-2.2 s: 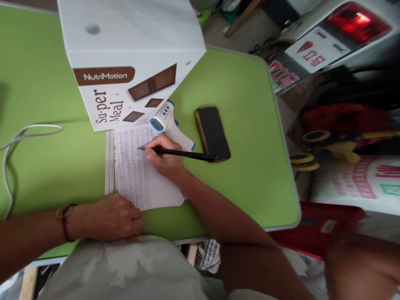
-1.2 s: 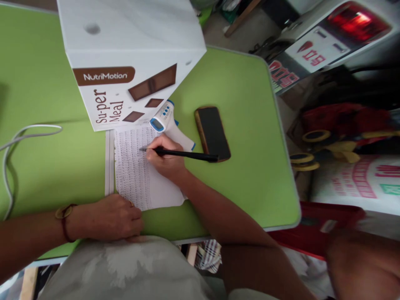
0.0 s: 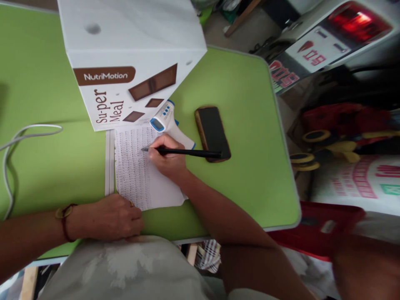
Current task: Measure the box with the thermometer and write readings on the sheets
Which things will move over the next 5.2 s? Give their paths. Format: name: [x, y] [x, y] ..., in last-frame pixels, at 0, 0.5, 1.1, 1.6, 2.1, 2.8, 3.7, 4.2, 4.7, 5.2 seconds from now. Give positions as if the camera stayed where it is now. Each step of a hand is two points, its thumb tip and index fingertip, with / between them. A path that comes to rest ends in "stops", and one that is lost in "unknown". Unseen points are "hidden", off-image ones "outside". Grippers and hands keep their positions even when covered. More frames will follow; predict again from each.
white NutriMotion box: [130, 64] [130, 64] [130, 64] [130, 64] [130, 64] [130, 64] [130, 64] [123, 72] [117, 78] [133, 114]
white and blue infrared thermometer: [170, 125] [170, 125] [170, 125] [170, 125] [170, 125] [170, 125] [170, 125] [166, 118] [171, 117] [196, 143]
black pen: [182, 152] [180, 154] [177, 155] [178, 154] [179, 154] [181, 152] [166, 167] [158, 165] stops
left hand: [141, 233]/[129, 228] [141, 233]/[130, 229] [141, 233]/[130, 228] [141, 232]/[130, 228] [141, 232]/[130, 229] [141, 232]/[130, 229] [144, 214]/[135, 209] unknown
right hand: [151, 149]/[154, 153] [149, 150]/[150, 155] [147, 152]/[150, 156] [149, 152]/[150, 156] [148, 152]/[151, 155] [150, 150]/[153, 154] [151, 147]/[142, 146] [164, 135]/[160, 128] [169, 132]/[173, 124] [167, 176]/[163, 165]

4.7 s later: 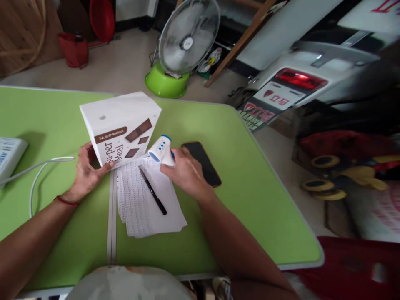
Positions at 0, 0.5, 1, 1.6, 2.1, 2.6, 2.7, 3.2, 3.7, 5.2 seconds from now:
white NutriMotion box: [121, 130] [131, 153] [134, 153] [135, 154] [136, 154] [137, 154] [137, 154] [114, 128] [118, 125] [124, 124]
white and blue infrared thermometer: [163, 152] [166, 173] [160, 172] [160, 173] [161, 174] [160, 176] [158, 177] [163, 157] [158, 156] [163, 160]
black pen: [153, 191] [153, 191] [153, 191] [153, 191] [153, 191] [153, 191] [153, 191] [153, 191] [153, 191] [167, 182]
left hand: [115, 163]/[98, 146] [115, 173]/[108, 158] [118, 177]/[111, 159] [119, 179]/[111, 159] [119, 180]/[112, 159] [119, 180]/[112, 159] [119, 179]/[112, 159] [111, 162]/[97, 144] [112, 157]/[100, 144] [140, 225]/[145, 198]
right hand: [163, 164]/[166, 158] [151, 196]/[151, 189] [144, 192]/[148, 193] [145, 193]/[147, 195] [146, 194]/[146, 194] [144, 196]/[144, 198] [143, 197]/[144, 197] [153, 160]/[156, 163] [155, 165]/[161, 158] [144, 175]/[144, 177]

